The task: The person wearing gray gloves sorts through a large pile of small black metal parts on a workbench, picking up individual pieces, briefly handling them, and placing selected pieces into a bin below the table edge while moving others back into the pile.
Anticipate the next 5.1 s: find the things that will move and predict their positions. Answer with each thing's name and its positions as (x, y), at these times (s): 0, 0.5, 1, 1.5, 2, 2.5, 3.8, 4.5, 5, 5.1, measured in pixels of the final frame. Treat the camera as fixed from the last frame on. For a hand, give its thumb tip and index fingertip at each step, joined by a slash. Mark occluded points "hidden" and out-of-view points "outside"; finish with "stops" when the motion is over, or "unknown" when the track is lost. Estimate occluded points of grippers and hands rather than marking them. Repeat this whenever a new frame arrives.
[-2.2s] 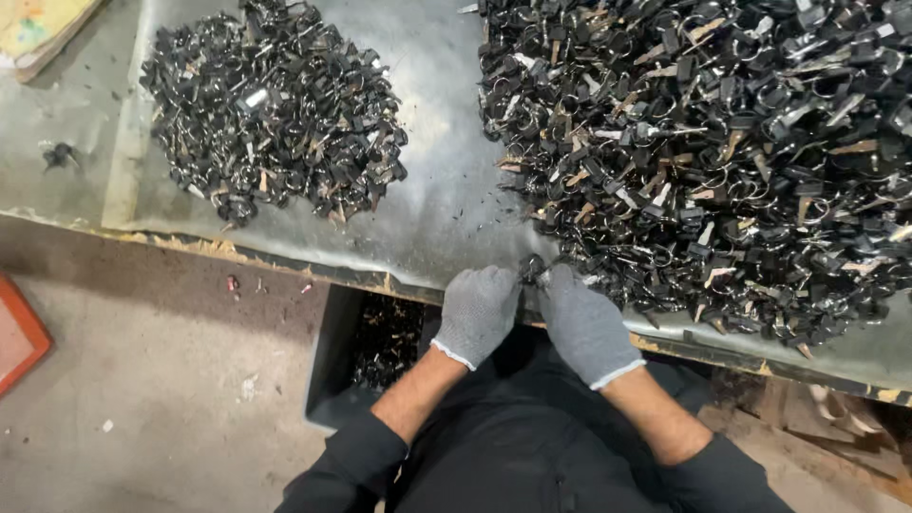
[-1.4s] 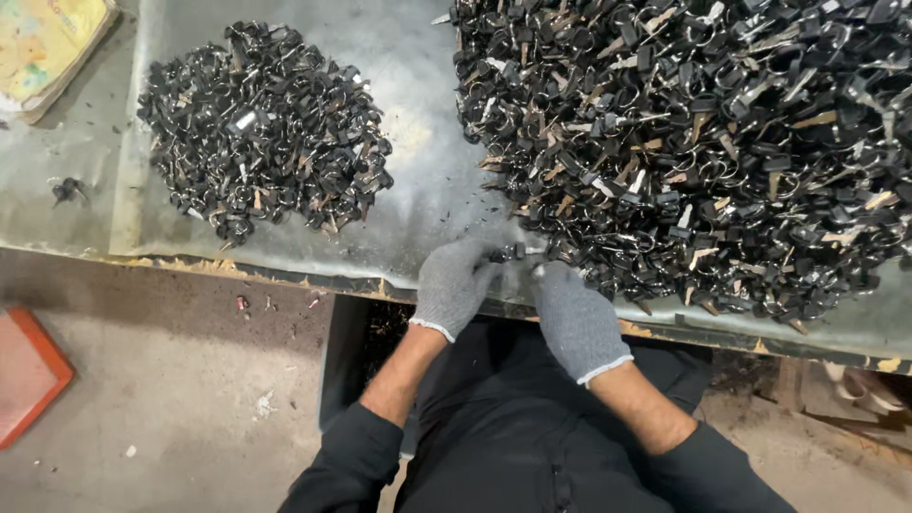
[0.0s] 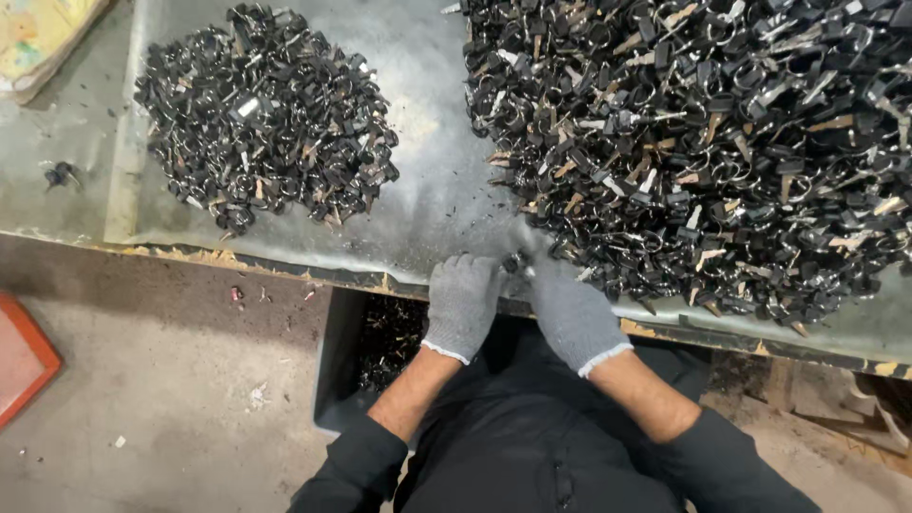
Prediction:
small metal trimming knife: (529, 271) (523, 276) (508, 261) (540, 290) (536, 275) (532, 260) (530, 278) (537, 270) (541, 265) (535, 262)
left hand: (500, 277)/(490, 271) (499, 286)/(492, 287) (495, 277)/(488, 279) (543, 259)/(542, 245) (508, 264)/(511, 261) (509, 268)/(511, 251) (502, 274)/(497, 280) (507, 263)/(506, 261) (511, 268)/(504, 244) (510, 267)/(508, 256)
right hand: (540, 287)/(545, 252) (532, 285)/(530, 277) (510, 278)/(518, 265) (542, 304)/(555, 279) (540, 271)/(547, 262) (536, 283)/(543, 248) (531, 301)/(539, 280) (537, 276)/(544, 265) (541, 281)/(556, 245) (530, 283)/(548, 244)

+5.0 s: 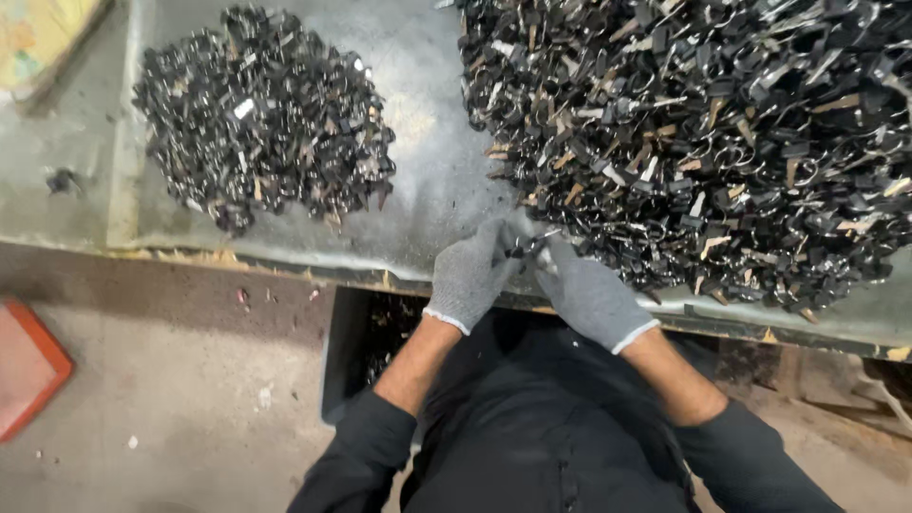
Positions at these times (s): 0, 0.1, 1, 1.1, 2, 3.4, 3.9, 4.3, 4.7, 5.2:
small metal trimming knife: (544, 258) (538, 255) (522, 260) (530, 260) (532, 257) hidden (528, 259) (527, 262) (546, 255) (526, 259)
left hand: (514, 262)/(506, 237) (513, 261)/(511, 250) (508, 261)/(518, 245) (506, 261)/(513, 241) (514, 266)/(502, 268) (503, 267)/(506, 262) (536, 207)/(540, 191) (531, 219)/(534, 204) (506, 261)/(512, 243) (504, 267)/(504, 258)
right hand: (544, 274)/(559, 238) (534, 276)/(550, 236) (531, 267)/(544, 255) (520, 274)/(533, 260) (543, 275)/(546, 242) (530, 258)/(536, 222) (528, 278)/(539, 249) (530, 281)/(541, 238) (543, 276)/(557, 259) (524, 277)/(540, 261)

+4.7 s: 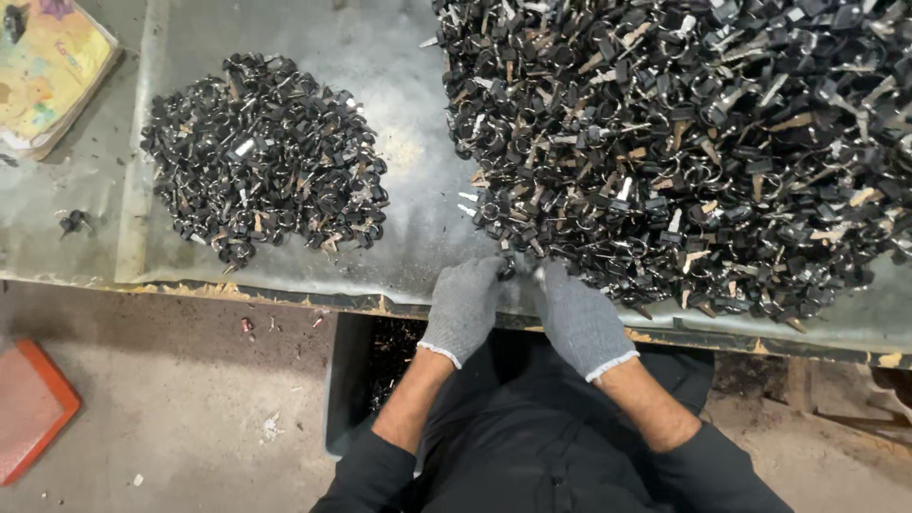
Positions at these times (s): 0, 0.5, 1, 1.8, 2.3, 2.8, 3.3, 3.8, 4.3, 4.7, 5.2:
small metal trimming knife: (539, 274) (519, 279) (521, 276) (524, 273) (527, 280) (531, 288) (524, 284) (521, 299) (527, 298) (532, 298) (533, 290)
black-headed keys on a ring: (507, 268) (512, 263) (513, 265) (512, 264) (515, 262) (527, 272) (516, 277) (523, 277) hidden hidden hidden
left hand: (499, 281)/(505, 263) (499, 287)/(498, 278) (501, 279)/(500, 278) (502, 284)/(501, 275) (496, 286)/(511, 265) (502, 290)/(495, 288) (504, 296)/(496, 299) (503, 299)/(495, 300) (538, 278)/(528, 271) (508, 290)/(499, 263) (501, 288)/(501, 276)
right hand: (537, 294)/(551, 278) (519, 296)/(533, 280) (533, 284)/(539, 278) (521, 292)/(536, 282) (528, 294)/(536, 273) (532, 308)/(546, 295) (540, 293)/(543, 271) (539, 311)/(544, 302) (546, 325)/(544, 299) (532, 318)/(537, 281) (527, 304)/(530, 255)

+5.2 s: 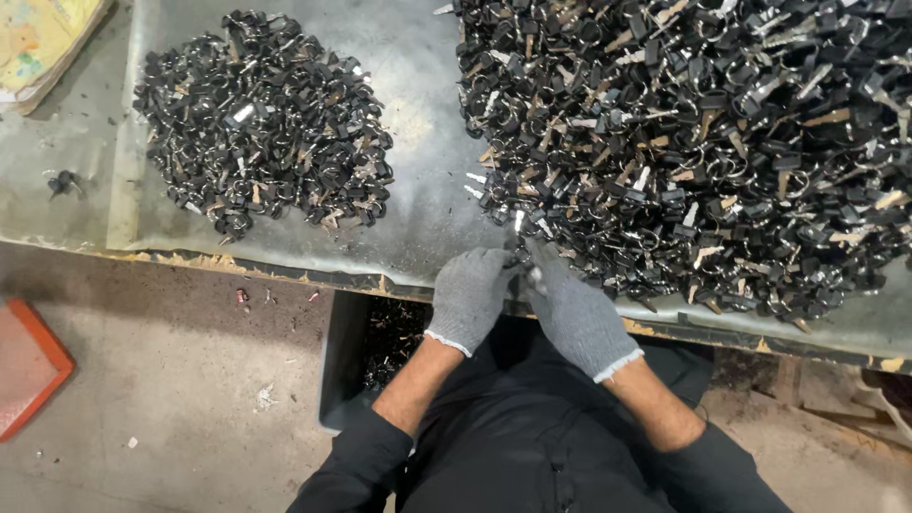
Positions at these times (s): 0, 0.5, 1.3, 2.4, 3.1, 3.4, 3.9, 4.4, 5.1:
small metal trimming knife: (536, 276) hidden hidden (532, 269) (549, 292) (548, 257) (531, 263) stops
black-headed keys on a ring: (519, 258) (519, 254) (531, 245) (451, 230) hidden hidden hidden hidden hidden
black-headed keys on a ring: hidden hidden hidden hidden (515, 295) (526, 255) (516, 251) stops
left hand: (503, 273)/(504, 260) (501, 274)/(505, 267) (502, 275)/(519, 247) (464, 252)/(457, 240) (525, 311)/(523, 291) (504, 271)/(513, 244) (508, 267)/(507, 252) stops
right hand: (529, 291)/(535, 241) (536, 277)/(540, 239) (528, 277)/(544, 262) (530, 281)/(534, 239) (534, 304)/(539, 258) (543, 262)/(556, 247) (528, 277)/(538, 253) (532, 269)/(534, 253) (537, 266)/(553, 250)

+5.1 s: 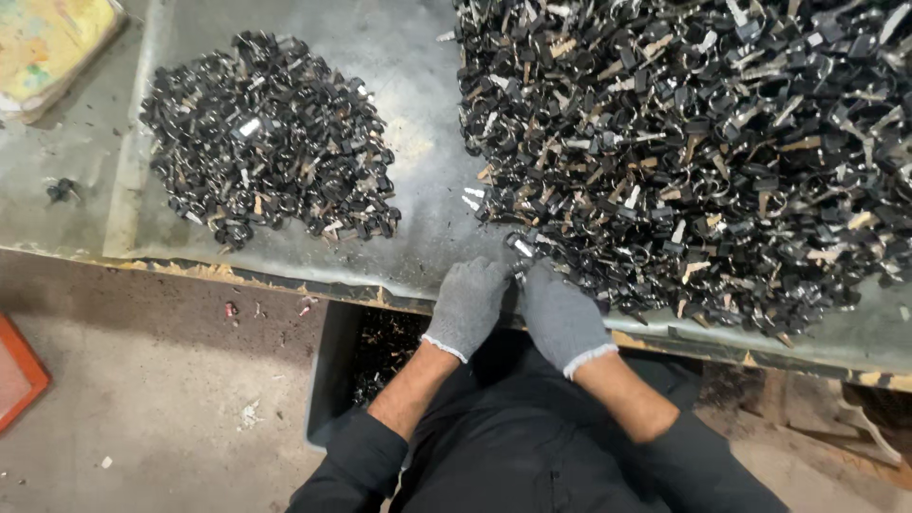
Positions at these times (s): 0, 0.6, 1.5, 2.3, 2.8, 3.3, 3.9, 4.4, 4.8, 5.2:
small metal trimming knife: (520, 276) (521, 283) (523, 278) (519, 282) (536, 298) (533, 294) (523, 281) stops
black-headed keys on a ring: (522, 247) (522, 247) (522, 247) (522, 247) (522, 247) (511, 258) (510, 268) (513, 264) (506, 266) (512, 262)
left hand: (502, 280)/(505, 272) (500, 286)/(512, 272) (505, 284)/(501, 278) (497, 288)/(502, 273) (506, 282)/(497, 247) (510, 282)/(496, 245) (501, 282)/(500, 272) (498, 284)/(499, 272) (496, 284)/(500, 259) (497, 288)/(494, 282)
right hand: (530, 281)/(546, 266) (518, 298)/(530, 284) (526, 293)/(544, 261) (510, 299)/(521, 278) (534, 317)/(554, 266) (530, 316)/(545, 260) (522, 296)/(528, 267) (518, 302)/(527, 271) (529, 299)/(527, 253) (522, 291)/(535, 259)

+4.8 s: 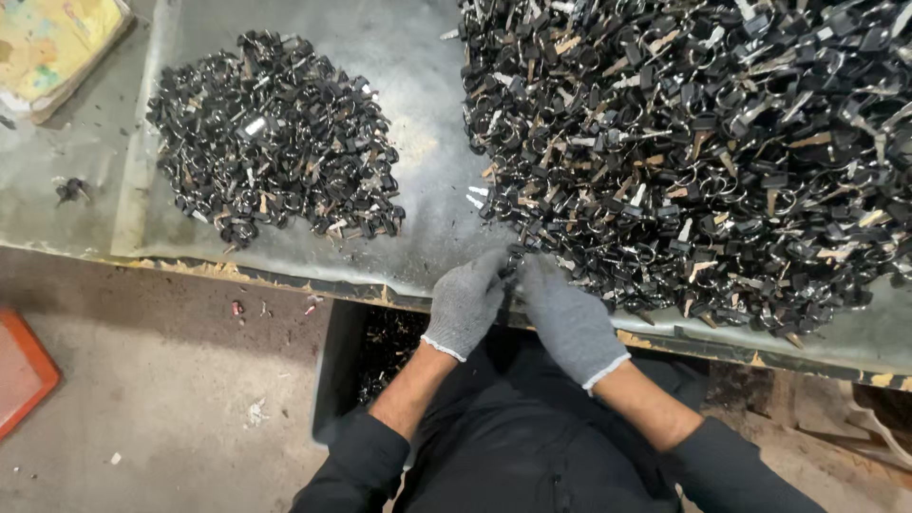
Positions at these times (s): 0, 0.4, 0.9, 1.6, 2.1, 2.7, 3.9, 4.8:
black-headed keys on a ring: (510, 265) (516, 261) (523, 263) (398, 174) stops
black-headed keys on a ring: (492, 194) (492, 194) (492, 194) (499, 194) (526, 268) (518, 271) (526, 256) (512, 272)
left hand: (501, 283)/(505, 258) (502, 287)/(498, 281) (505, 295)/(498, 300) (510, 215)/(510, 201) (509, 275)/(511, 244) (509, 282)/(508, 263) (511, 280)/(512, 271) (503, 287)/(496, 284)
right hand: (534, 298)/(532, 252) (527, 290)/(540, 258) (523, 299)/(532, 288) (526, 295)/(537, 257) (534, 301)/(547, 258) (528, 305)/(541, 262) (529, 285)/(545, 265) (531, 306)/(534, 291)

